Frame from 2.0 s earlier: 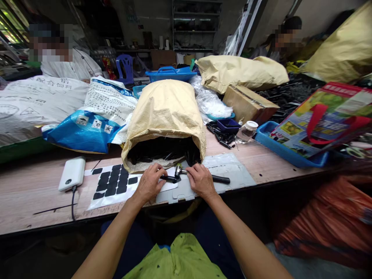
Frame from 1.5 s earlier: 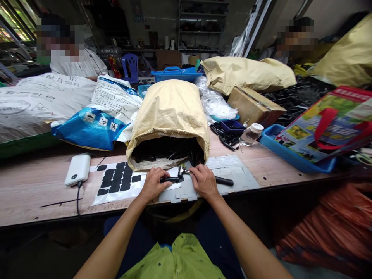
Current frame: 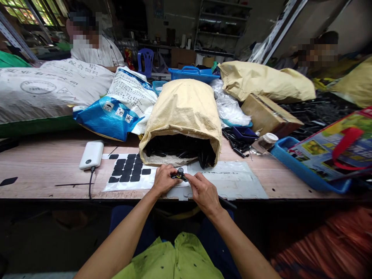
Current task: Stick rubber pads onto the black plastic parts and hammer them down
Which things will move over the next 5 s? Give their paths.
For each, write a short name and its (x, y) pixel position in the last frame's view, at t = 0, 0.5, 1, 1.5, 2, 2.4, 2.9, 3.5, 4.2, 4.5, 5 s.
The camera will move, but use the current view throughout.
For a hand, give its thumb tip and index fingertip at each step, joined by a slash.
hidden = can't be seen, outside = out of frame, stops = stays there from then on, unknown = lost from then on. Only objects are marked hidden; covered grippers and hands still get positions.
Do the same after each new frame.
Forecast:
small black-handled hammer: (206, 189) (215, 185) (219, 182) (220, 181) (220, 181) (221, 181) (221, 181) (221, 181) (211, 188) (211, 193) (221, 188)
long black plastic part: (177, 176) (179, 176) (178, 176) (179, 176) (174, 206) hidden hidden hidden hidden hidden hidden
long black plastic part: hidden hidden hidden hidden hidden hidden (161, 155) (182, 178) stops
left hand: (181, 180)/(179, 177) (181, 179)/(181, 175) (181, 178)/(181, 175) (181, 176)/(182, 177) (178, 204)/(176, 208) (181, 197)/(182, 196) (163, 158)/(163, 155) (184, 181)/(183, 176) stops
right hand: (193, 180)/(185, 174) (202, 176)/(196, 168) (206, 174)/(202, 170) (206, 174)/(202, 169) (206, 174)/(203, 169) (206, 174)/(203, 169) (206, 174)/(203, 169) (205, 174)/(203, 170) (198, 179)/(192, 170) (197, 182)/(190, 174) (207, 176)/(201, 169)

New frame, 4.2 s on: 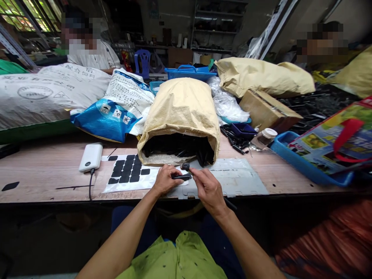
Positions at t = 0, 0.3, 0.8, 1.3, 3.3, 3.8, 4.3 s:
small black-handled hammer: (209, 186) (210, 191) (220, 186) (219, 179) stops
right hand: (196, 177)/(189, 169) (195, 180)/(188, 172) (206, 174)/(200, 167) (205, 173)/(201, 168) stops

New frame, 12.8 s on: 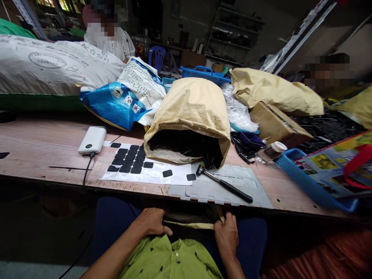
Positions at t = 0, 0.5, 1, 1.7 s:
left hand: (168, 229)/(166, 216) (149, 215)/(153, 219) (144, 224)/(148, 227) (147, 197)/(143, 203)

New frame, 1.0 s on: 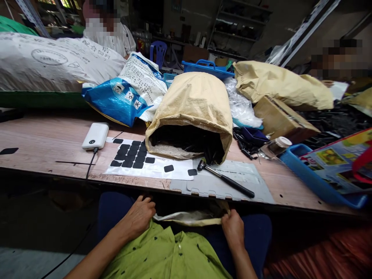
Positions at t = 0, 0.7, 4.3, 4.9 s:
tan woven sack with white lining: (191, 214) (189, 212) (187, 215) (183, 211)
left hand: (147, 217)/(151, 219) (150, 192)/(145, 197) (141, 203)/(142, 197) (144, 203)/(137, 199)
right hand: (228, 214)/(225, 216) (228, 214)/(226, 216) (159, 203)/(157, 201) (185, 210)/(179, 205)

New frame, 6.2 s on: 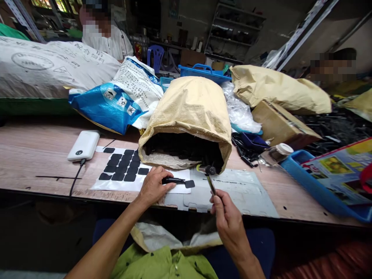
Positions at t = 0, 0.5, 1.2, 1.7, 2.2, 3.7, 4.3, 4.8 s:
small black-handled hammer: (219, 205) (202, 208) (201, 209) (225, 196) stops
long black plastic part: (173, 181) (173, 181) (173, 182) (175, 183) (186, 244) hidden hidden hidden
long black plastic part: hidden hidden hidden hidden hidden (181, 163) (178, 180) (179, 180)
left hand: (174, 182)/(174, 177) (176, 185)/(176, 180) (175, 185)/(176, 181) (173, 186)/(175, 182) (182, 248)/(185, 242) (182, 165)/(180, 163) (173, 183)/(177, 179) (174, 184)/(177, 179)
right hand: (216, 198)/(212, 194) (200, 206)/(195, 188) (199, 208)/(192, 190) (220, 192)/(215, 184) stops

